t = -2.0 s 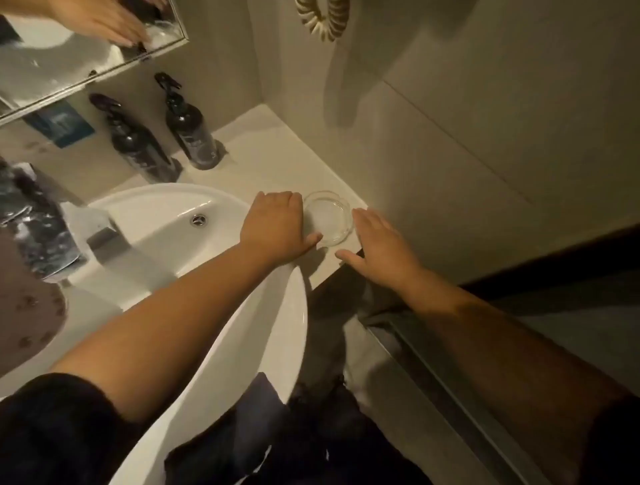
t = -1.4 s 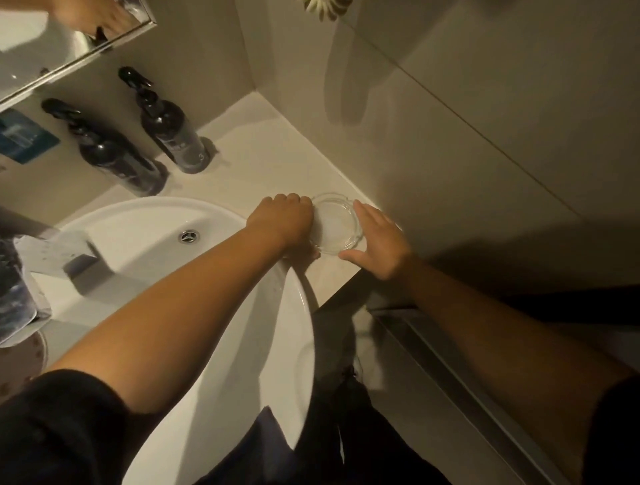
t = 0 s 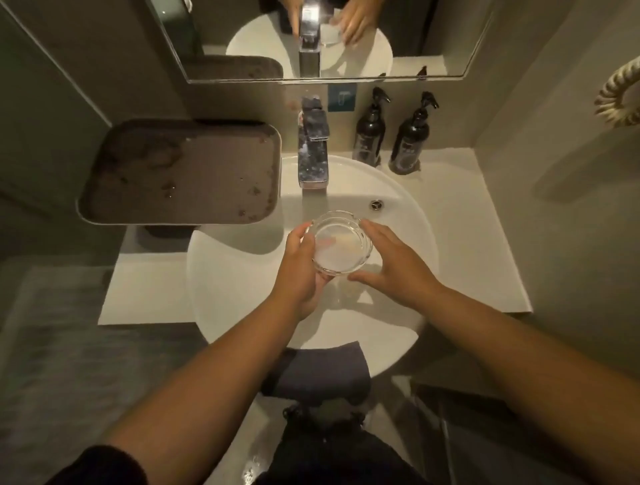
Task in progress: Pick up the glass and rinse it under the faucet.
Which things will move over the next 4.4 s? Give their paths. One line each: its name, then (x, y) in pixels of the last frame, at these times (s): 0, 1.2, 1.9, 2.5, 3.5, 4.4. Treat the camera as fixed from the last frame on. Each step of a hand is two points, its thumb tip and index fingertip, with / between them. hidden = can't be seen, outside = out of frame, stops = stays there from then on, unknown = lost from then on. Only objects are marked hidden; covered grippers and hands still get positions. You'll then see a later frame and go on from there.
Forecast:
clear glass dish: (339, 243) (320, 228) (319, 222) (331, 226) (326, 215) (325, 235)
chrome faucet lever: (316, 123) (312, 115) (315, 106) stops
left hand: (316, 229)/(317, 223) (293, 218)/(304, 218) (294, 210)/(307, 210) (305, 264)/(312, 242) (314, 247)/(316, 251) (292, 247)/(300, 247)
right hand: (345, 277)/(359, 219) (315, 125)/(294, 113) (338, 201)/(343, 203) (355, 229)/(349, 240) (329, 229)/(330, 212) (334, 230)/(320, 206)

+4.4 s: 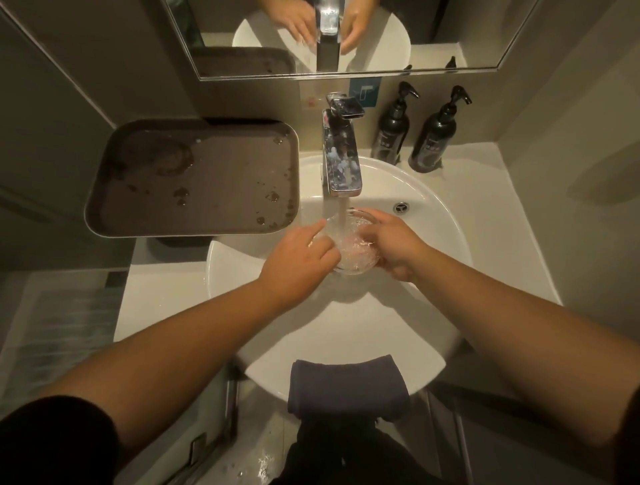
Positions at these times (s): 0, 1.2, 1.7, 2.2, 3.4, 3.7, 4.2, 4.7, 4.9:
clear glass dish: (352, 244) (344, 247) (331, 246) (345, 254) (349, 234) (345, 233) (348, 228) (343, 248) (345, 248)
left hand: (317, 257)/(326, 257) (348, 256)/(330, 254) (323, 226)/(337, 245) (343, 218)/(350, 228) (315, 208)/(331, 222) (319, 200)/(330, 219) (320, 214)/(342, 227) (321, 224)/(340, 238) (326, 230)/(337, 233)
right hand: (360, 238)/(344, 213) (334, 208)/(330, 223) (336, 222)/(327, 231) (352, 216)/(346, 232) (359, 219)/(358, 221) (365, 212)/(353, 215) (362, 228)/(349, 223) (347, 225)/(337, 235) (367, 211)/(360, 206)

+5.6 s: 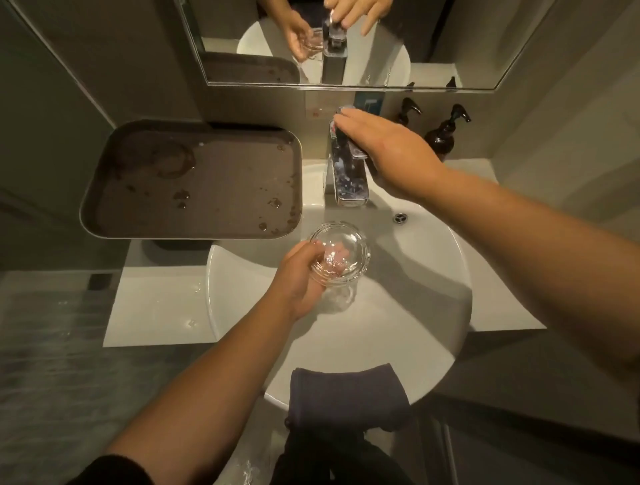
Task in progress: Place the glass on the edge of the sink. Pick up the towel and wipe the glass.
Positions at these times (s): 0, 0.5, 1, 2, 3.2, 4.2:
clear glass dish: (339, 252) (336, 259) (346, 273) (272, 315) (149, 306) (136, 318)
left hand: (328, 251)/(329, 248) (315, 228)/(322, 248) (323, 247)/(332, 237) (234, 311)/(228, 313) (111, 318)/(110, 315) (232, 343)/(220, 297)
right hand: (373, 153)/(339, 114) (363, 235)/(343, 272) (351, 259)/(344, 267) (290, 287)/(285, 279) (181, 286)/(179, 282) (303, 327)/(307, 312)

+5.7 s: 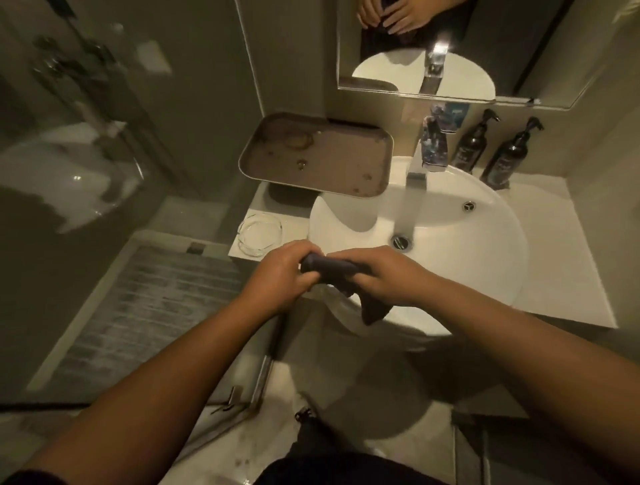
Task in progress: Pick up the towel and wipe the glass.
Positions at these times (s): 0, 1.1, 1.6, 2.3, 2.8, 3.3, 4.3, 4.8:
clear glass dish: (260, 235) (248, 231) (252, 228) (257, 230) (261, 229) (257, 234) (261, 228) (262, 225)
dark purple towel: (345, 279) (273, 243) (273, 240) (271, 247) (273, 248) (273, 249) (272, 245) (272, 241)
left hand: (317, 274)/(322, 261) (255, 249)/(239, 235) (257, 246)/(244, 237) (244, 219)/(238, 222) (247, 240)/(244, 245) (237, 237)/(236, 236) (242, 237)/(238, 237) (241, 228)/(239, 229)
right hand: (346, 274)/(321, 258) (283, 244)/(267, 241) (282, 243)/(270, 237) (281, 241)/(263, 242) (272, 251)/(272, 251) (281, 244)/(273, 244) (286, 249)/(272, 242) (295, 242)/(264, 235)

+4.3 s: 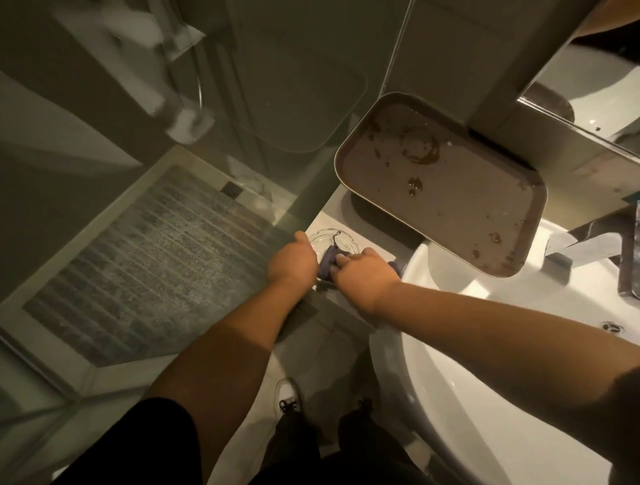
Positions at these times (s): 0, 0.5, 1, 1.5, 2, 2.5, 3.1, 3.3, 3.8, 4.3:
clear glass dish: (333, 252) (336, 249) (334, 250) (336, 245) (335, 246) (335, 246) (338, 245) (338, 250) (329, 238) (354, 236)
dark purple towel: (332, 262) (334, 257) (331, 257) (334, 252) (332, 249) (331, 250) (334, 250) (350, 257) (420, 242) (407, 230)
left hand: (304, 249)/(298, 245) (306, 237)/(303, 236) (309, 240)/(299, 244) (310, 246)/(301, 239) (305, 240)/(304, 234) (307, 232)/(305, 228) (309, 246)/(303, 240) (308, 247)/(303, 241) (297, 226)/(293, 229) (318, 205)/(311, 222)
right hand: (355, 291)/(339, 272) (367, 283)/(332, 258) (360, 293)/(331, 262) (351, 286)/(334, 250) (367, 282)/(331, 247) (363, 269)/(330, 246) (346, 277)/(331, 266) (361, 257)/(338, 255) (431, 228)/(419, 226) (384, 177)/(360, 185)

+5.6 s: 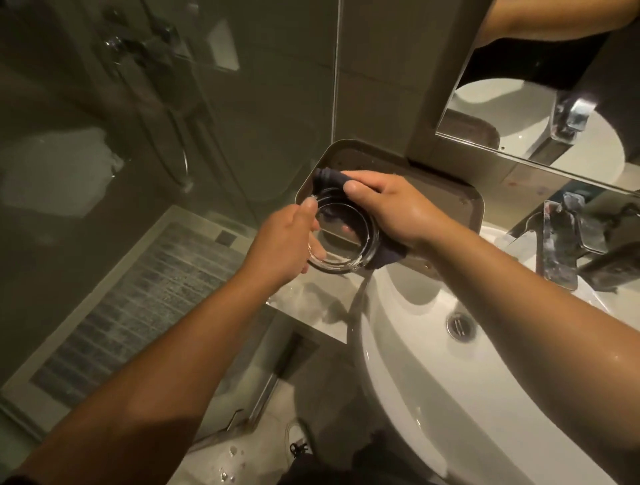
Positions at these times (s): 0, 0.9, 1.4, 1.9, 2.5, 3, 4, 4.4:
clear glass dish: (341, 235) (352, 227) (344, 225) (361, 220) (352, 221) (348, 223) (354, 210) (358, 219)
dark purple towel: (362, 215) (364, 203) (373, 222) (373, 194) (380, 210) (369, 199) (378, 191) (384, 203)
left hand: (310, 196)/(318, 226) (318, 190)/(329, 217) (313, 218)/(331, 232) (324, 184)/(338, 213) (317, 206)/(332, 226) (313, 190)/(329, 215) (317, 180)/(335, 207) (326, 201)/(340, 221)
right hand: (345, 184)/(326, 177) (350, 175)/(331, 169) (383, 197)/(369, 180) (368, 172)/(351, 162) (379, 185)/(363, 175) (370, 178)/(353, 168) (381, 168)/(362, 165) (384, 183)/(368, 174)

